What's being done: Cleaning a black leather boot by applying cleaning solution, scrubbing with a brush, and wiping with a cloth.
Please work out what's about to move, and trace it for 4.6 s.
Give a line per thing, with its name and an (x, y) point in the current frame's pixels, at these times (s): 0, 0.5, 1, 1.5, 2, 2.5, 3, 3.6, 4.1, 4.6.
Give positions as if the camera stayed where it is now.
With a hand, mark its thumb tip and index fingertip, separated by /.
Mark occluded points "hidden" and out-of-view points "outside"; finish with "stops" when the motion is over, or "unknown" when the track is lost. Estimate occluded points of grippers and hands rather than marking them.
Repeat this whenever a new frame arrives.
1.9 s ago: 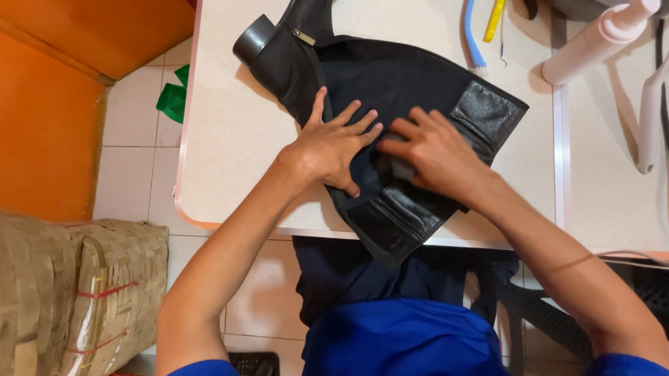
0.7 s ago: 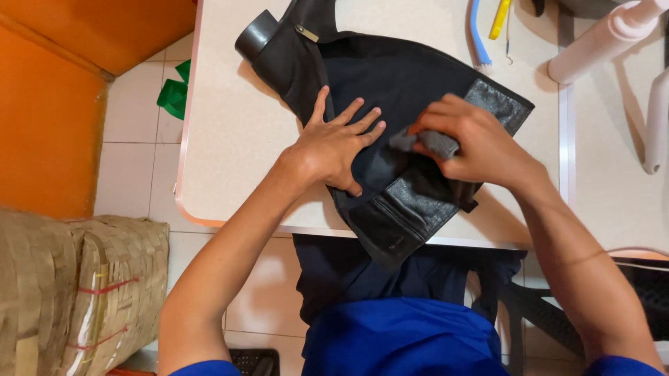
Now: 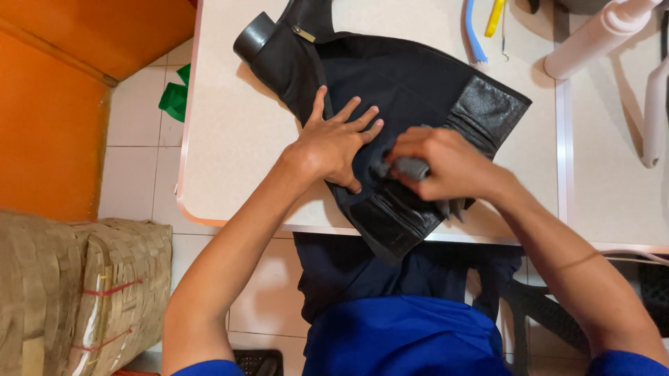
black leather boot with open zipper: (379, 96) (383, 95) (381, 95) (380, 94) (383, 96) (382, 95) (383, 102) (394, 101) (384, 113) (381, 113)
gray cloth: (416, 170) (439, 145) (434, 158) (435, 133) (437, 132) (470, 119) (572, 159) stops
left hand: (358, 190)/(379, 126) (359, 191)/(379, 125) (358, 192)/(380, 126) (360, 191)/(380, 124) (361, 191)/(382, 125) (364, 188)/(382, 123) (398, 178)/(406, 169) (375, 156)/(396, 119) (314, 174)/(321, 138) (321, 197)/(315, 145)
right hand: (406, 178)/(404, 166) (395, 166)/(400, 154) (388, 195)/(384, 180) (386, 171)/(385, 164) (404, 185)/(400, 175) (443, 146)/(439, 144) (508, 171)/(527, 112) unknown

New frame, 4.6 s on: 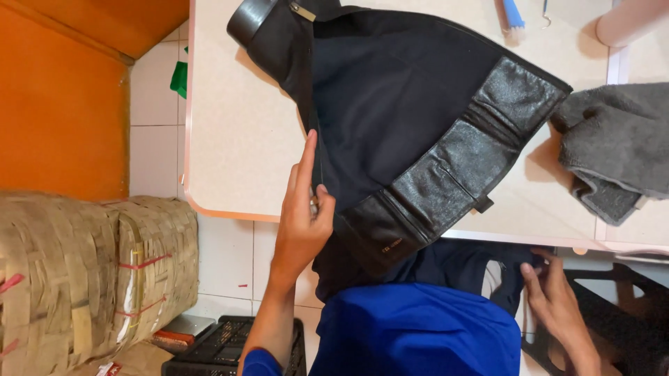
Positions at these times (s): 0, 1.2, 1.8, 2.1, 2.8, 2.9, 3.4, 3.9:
black leather boot with open zipper: (389, 96) (393, 92) (384, 95) (384, 98) (380, 108) stops
pale pink pump bottle: (633, 19) (633, 19) outside (589, 44) (390, 183) (387, 183) (375, 184) (381, 177)
left hand: (323, 191)/(315, 134) (340, 172)/(303, 132) (331, 181)/(317, 169) (332, 190)/(330, 190) (317, 192)/(328, 195) (317, 192)/(330, 193) (314, 196)/(326, 204) (315, 196)/(326, 202)
right hand: (525, 267)/(532, 256) (636, 99)/outside outside unknown

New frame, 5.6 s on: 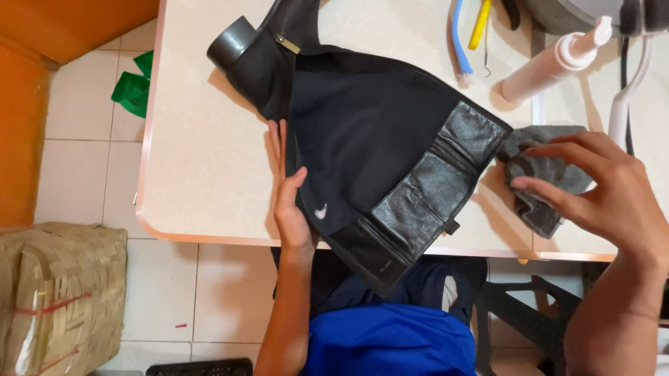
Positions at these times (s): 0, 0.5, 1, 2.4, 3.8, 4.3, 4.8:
black leather boot with open zipper: (358, 129) (362, 135) (354, 132) (369, 136) (380, 128) stops
white long-handled scrub brush: (620, 104) (631, 83) (524, 166) (449, 225) hidden hidden hidden
left hand: (299, 168)/(279, 125) (305, 177)/(277, 130) (292, 175)/(271, 140) (293, 171)/(264, 138) (341, 198)/(305, 151) (336, 193)/(332, 212) (319, 200)/(312, 222)
right hand: (520, 185)/(533, 155) (603, 76)/(650, 66) (528, 181)/(516, 163) (397, 228)/(376, 206) unknown

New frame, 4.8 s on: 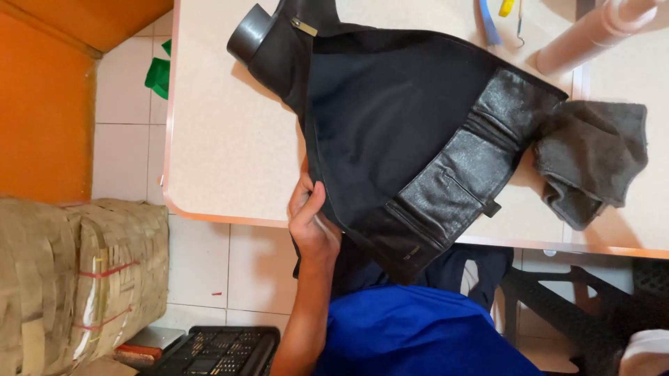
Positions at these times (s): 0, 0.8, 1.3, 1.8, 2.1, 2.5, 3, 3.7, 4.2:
white long-handled scrub brush: hidden (459, 173) (455, 165) (459, 162) (462, 165) (472, 152) (457, 157) (458, 155) (484, 143)
left hand: (320, 184)/(315, 204) (302, 184)/(304, 200) (302, 183)/(304, 203) (305, 184)/(306, 202) (307, 183)/(308, 200) (310, 183)/(311, 196) (306, 181)/(311, 197) (307, 180)/(308, 197) (309, 181)/(310, 191)
right hand: (604, 70)/(596, 44) (400, 194)/(386, 180) (395, 186)/(383, 171) (405, 193)/(386, 182) (403, 197)/(387, 180) (411, 190)/(391, 174) (395, 189)/(381, 175) (406, 189)/(388, 176) (420, 178)/(401, 162)

